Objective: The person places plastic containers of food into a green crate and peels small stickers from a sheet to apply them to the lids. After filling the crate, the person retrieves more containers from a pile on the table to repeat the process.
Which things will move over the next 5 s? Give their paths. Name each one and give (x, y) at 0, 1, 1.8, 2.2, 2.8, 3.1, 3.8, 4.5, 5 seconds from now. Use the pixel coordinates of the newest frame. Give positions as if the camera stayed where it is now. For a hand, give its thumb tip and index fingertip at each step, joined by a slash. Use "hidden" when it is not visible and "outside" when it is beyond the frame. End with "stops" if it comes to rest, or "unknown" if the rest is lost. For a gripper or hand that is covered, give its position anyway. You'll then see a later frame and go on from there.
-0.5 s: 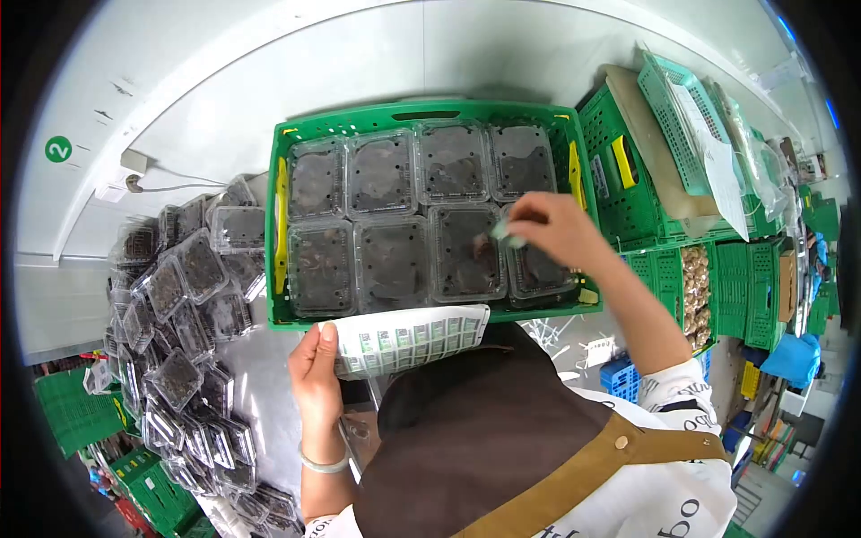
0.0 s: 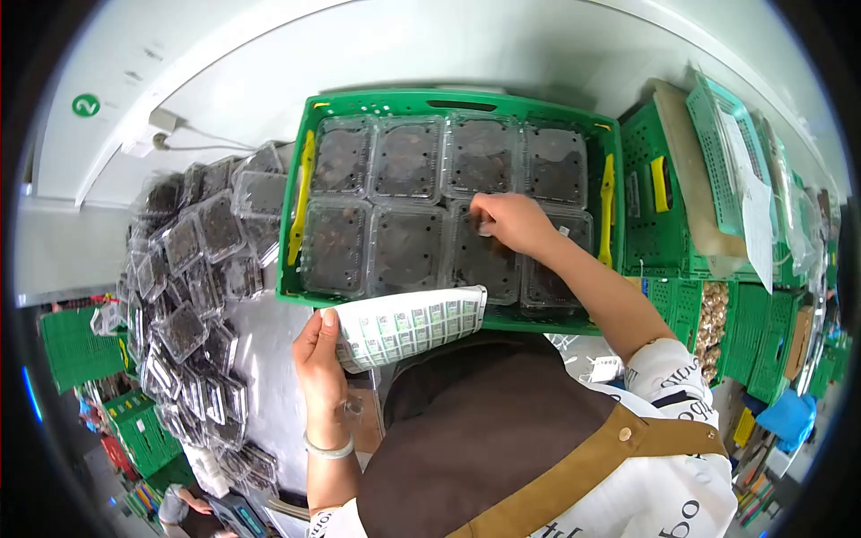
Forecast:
sheet of green and white stickers: (408, 328) (342, 358) (349, 382) (336, 386) (336, 377) (327, 368) (293, 342) (313, 356) (338, 371)
small green and white sticker: hidden hidden hidden hidden (404, 234) (331, 225) stops
small green and white sticker: hidden hidden hidden hidden (415, 234) (342, 226) (337, 145) stops
left hand: (324, 314)/(343, 311) (279, 371)/(267, 353) (328, 383)/(320, 379) (318, 383)/(312, 378) (315, 369)/(316, 368) (308, 361)/(307, 359) (279, 344)/(276, 339) (278, 372)/(269, 350) (289, 373)/(296, 378)
right hand: (487, 227)/(486, 210) (373, 314)/(381, 305) (358, 352)/(374, 339) (350, 361)/(330, 338) (385, 230)/(396, 219) (333, 227)/(333, 212) (282, 282)/(279, 263) (330, 338)/(344, 321) (352, 352)/(381, 337)

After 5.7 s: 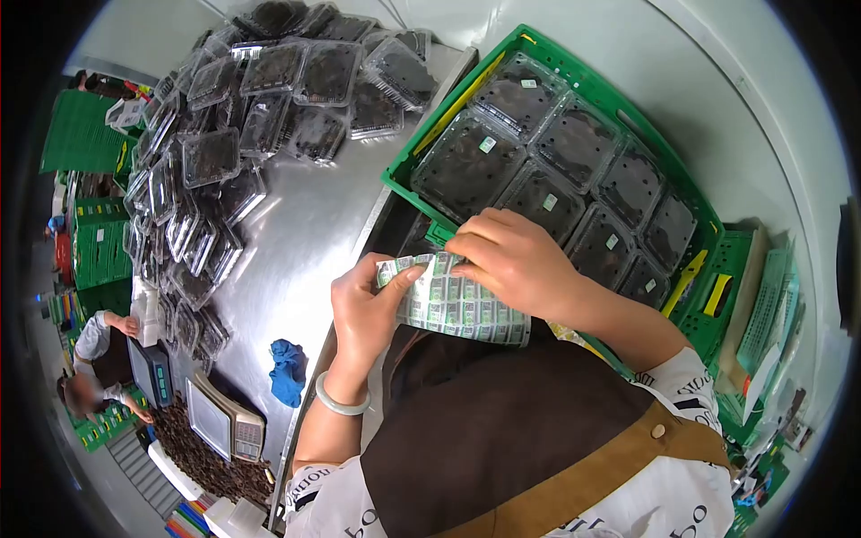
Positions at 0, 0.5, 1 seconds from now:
sheet of green and white stickers: (453, 301) (467, 282) (484, 266)
left hand: (414, 270)/(404, 275) (419, 245)/(409, 253) (434, 235)/(425, 239)
right hand: (461, 276)/(459, 251) (500, 236)/(500, 226) (617, 126)/(627, 123)

